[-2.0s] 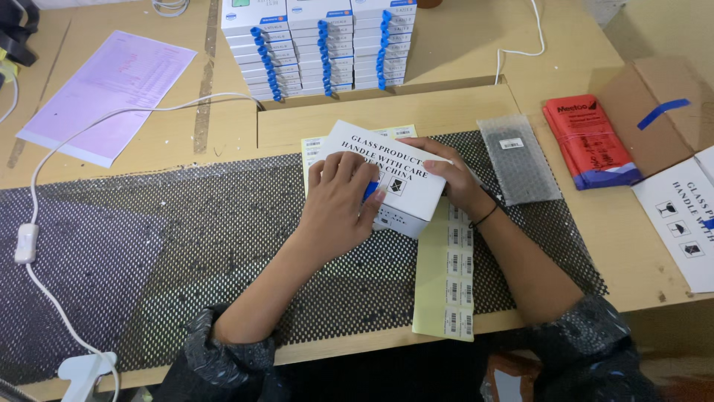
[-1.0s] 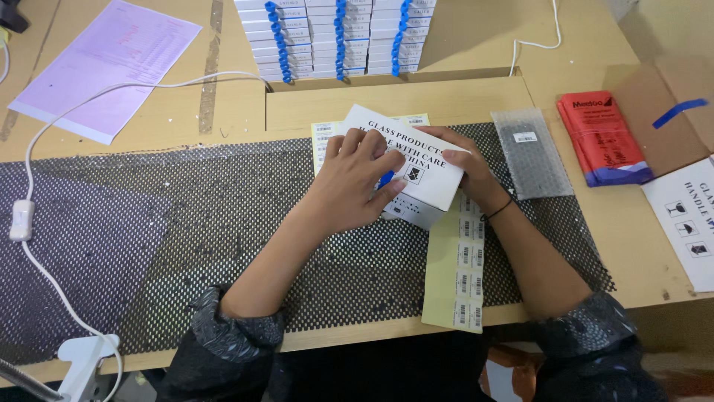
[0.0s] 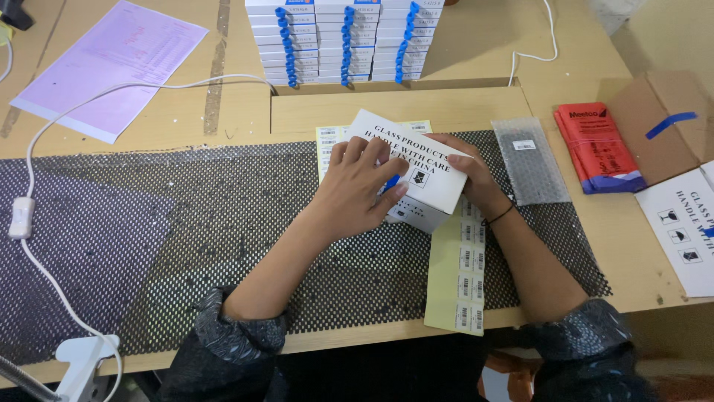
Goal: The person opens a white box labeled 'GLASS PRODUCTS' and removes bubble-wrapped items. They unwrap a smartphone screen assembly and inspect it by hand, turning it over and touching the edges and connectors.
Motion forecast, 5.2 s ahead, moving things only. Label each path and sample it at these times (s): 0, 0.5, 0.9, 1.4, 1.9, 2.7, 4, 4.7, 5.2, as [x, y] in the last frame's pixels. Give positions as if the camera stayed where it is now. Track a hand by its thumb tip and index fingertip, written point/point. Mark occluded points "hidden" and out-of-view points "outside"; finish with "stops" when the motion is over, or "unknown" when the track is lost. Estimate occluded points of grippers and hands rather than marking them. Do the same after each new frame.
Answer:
left hand: [403, 188]/[400, 178] [401, 188]/[398, 177] [403, 188]/[400, 178] [403, 188]/[395, 175] [406, 187]/[397, 173] [405, 185]/[395, 175] [396, 176]/[396, 172] [396, 170]/[394, 163] [408, 173]/[403, 171]

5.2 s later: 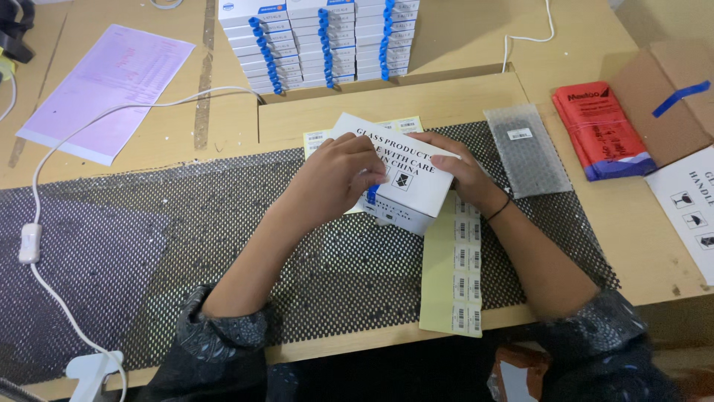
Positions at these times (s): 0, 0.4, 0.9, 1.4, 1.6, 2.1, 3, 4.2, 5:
left hand: [385, 177]/[382, 175] [370, 179]/[385, 167] [369, 174]/[375, 171] [369, 174]/[373, 167] [362, 178]/[371, 167] [375, 174]/[381, 171] [367, 178]/[376, 161] [385, 193]/[375, 184] [270, 119]/[221, 189]

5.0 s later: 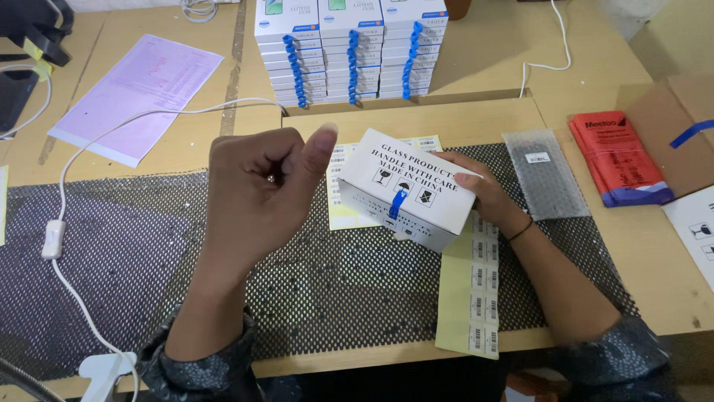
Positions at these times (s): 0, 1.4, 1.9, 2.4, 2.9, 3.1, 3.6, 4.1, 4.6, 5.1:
left hand: [329, 134]/[275, 197] [401, 205]/[410, 193] [390, 192]/[402, 181] [395, 197]/[393, 189] [396, 197]/[396, 194] [400, 201]/[399, 187] [388, 209]/[391, 192] [385, 206]/[395, 203] [400, 201]/[406, 195] [402, 194]/[408, 191]

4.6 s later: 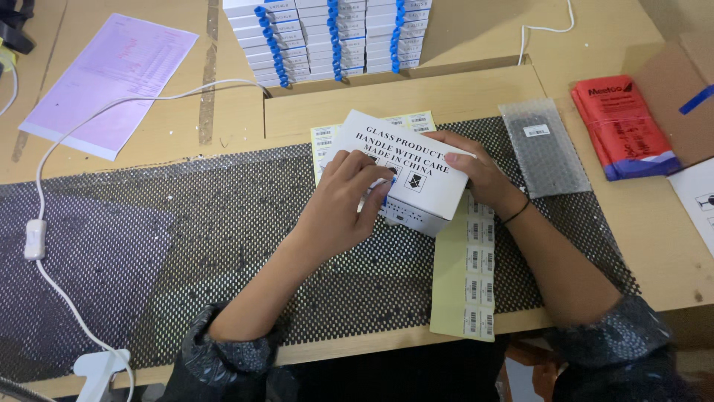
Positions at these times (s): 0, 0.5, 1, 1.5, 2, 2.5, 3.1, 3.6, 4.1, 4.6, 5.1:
white 'GLASS PRODUCTS' box: [403, 172] [405, 171] [403, 172] [398, 172] [396, 170] [390, 174] [389, 178] [387, 180] [385, 180] [387, 180] [390, 193]
left hand: [386, 186]/[393, 178] [389, 177]/[396, 174] [382, 184]/[385, 173] [384, 203]/[384, 202] [374, 209]/[384, 201] [377, 210]/[385, 206] [366, 204]/[368, 215] [366, 199]/[363, 209] [362, 207]/[358, 217] [366, 205]/[357, 209] [347, 205]/[342, 212]
right hand: [449, 156]/[418, 134] [449, 156]/[418, 133] [449, 156]/[417, 133] [447, 157]/[415, 135] [444, 156]/[412, 134] [426, 168]/[409, 128] [398, 204]/[414, 169] [382, 199]/[421, 161] [376, 200]/[427, 162] [376, 203]/[429, 161] [414, 137]/[457, 126]

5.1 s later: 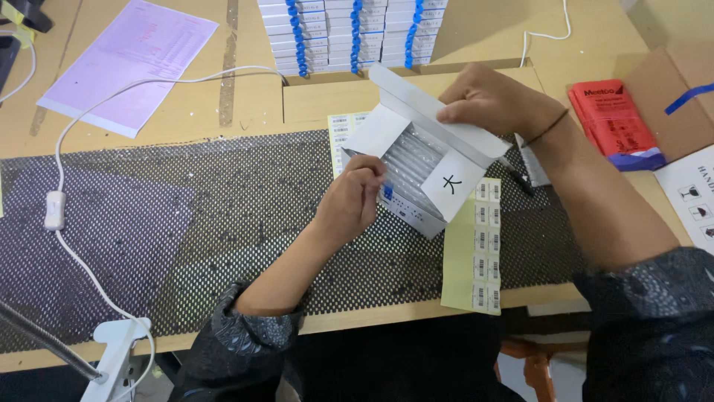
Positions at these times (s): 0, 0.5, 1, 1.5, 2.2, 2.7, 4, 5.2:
left hand: [374, 178]/[370, 183] [390, 193]/[386, 179] [392, 186]/[381, 171] [393, 178]/[384, 179] [393, 177]/[395, 177] [389, 176]/[392, 173] [379, 180]/[391, 166] [353, 155]/[346, 134]
right hand: [438, 117]/[478, 107] [493, 76]/[486, 108] [480, 116]/[479, 114] [446, 207]/[441, 172] [397, 222]/[394, 197] [390, 216]/[395, 191] [392, 199]/[396, 191] [486, 243]/[458, 133]

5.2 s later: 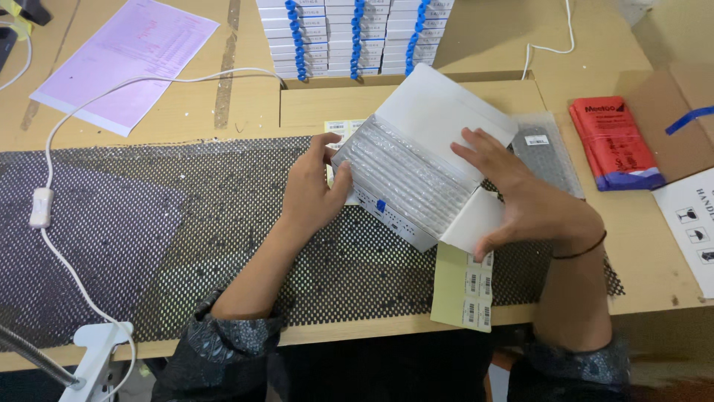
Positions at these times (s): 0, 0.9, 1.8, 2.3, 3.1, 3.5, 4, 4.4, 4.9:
white 'GLASS PRODUCTS' box: [408, 181] [400, 183] [395, 182] [393, 181] [439, 128] [410, 145] [427, 148] [440, 142] [406, 141]
stack of bubble-wrapped screens: [406, 175] [406, 175] [383, 165] [382, 164] hidden hidden hidden hidden hidden
left hand: [345, 165]/[339, 143] [343, 164]/[333, 144] [335, 154]/[337, 151] [333, 156]/[334, 149] [392, 202]/[373, 151] [409, 220]/[375, 164] [409, 229]/[387, 181] [433, 248]/[378, 158] [413, 221]/[346, 154]
right hand: [477, 261]/[453, 147] [435, 226]/[438, 153] [378, 216]/[397, 131] [380, 217]/[400, 130] [497, 130]/[463, 99] [448, 137]/[411, 125] [475, 151]/[429, 124] [493, 152]/[454, 126] [459, 160]/[426, 142]

